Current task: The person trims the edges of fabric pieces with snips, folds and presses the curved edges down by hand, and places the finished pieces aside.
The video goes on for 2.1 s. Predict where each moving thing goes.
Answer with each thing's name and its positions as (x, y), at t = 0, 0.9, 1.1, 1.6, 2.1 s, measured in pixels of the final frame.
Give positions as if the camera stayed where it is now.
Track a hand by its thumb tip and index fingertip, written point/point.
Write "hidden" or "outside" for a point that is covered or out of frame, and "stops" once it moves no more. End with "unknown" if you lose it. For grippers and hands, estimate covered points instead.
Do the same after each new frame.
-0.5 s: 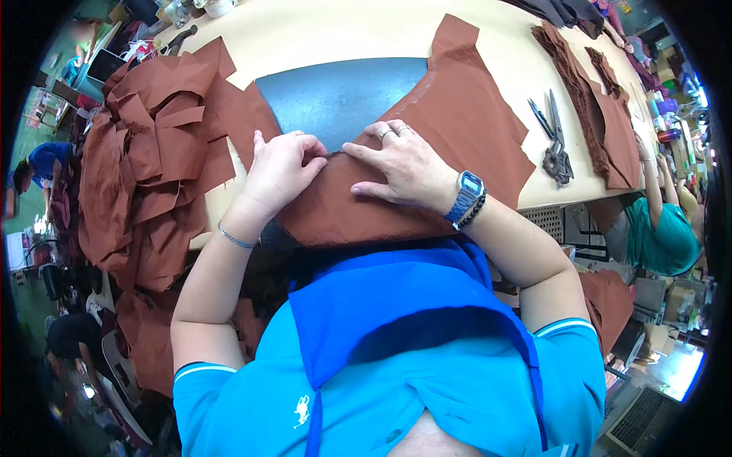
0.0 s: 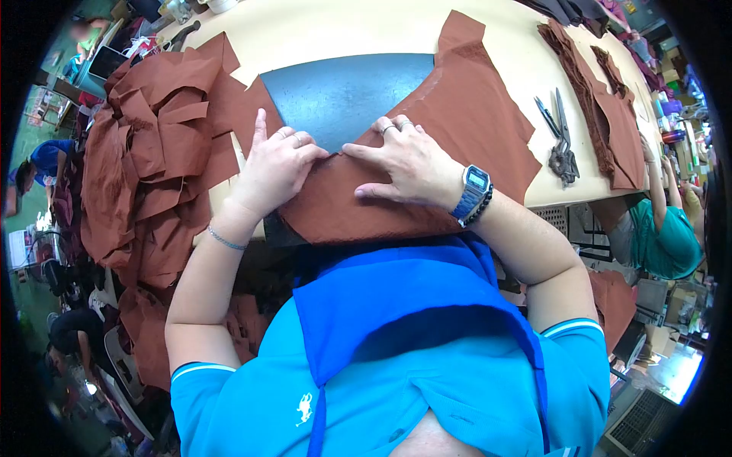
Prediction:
brown fabric piece with curved edge: (446, 139) (432, 142) stops
left hand: (312, 157)/(319, 156) (310, 155)/(312, 152) (307, 157)/(316, 155) (296, 155)/(301, 154) (288, 155)/(298, 149)
right hand: (359, 196)/(348, 148) (344, 185)/(346, 145) (346, 184)/(344, 147) (344, 185)/(336, 153) (340, 190)/(332, 151)

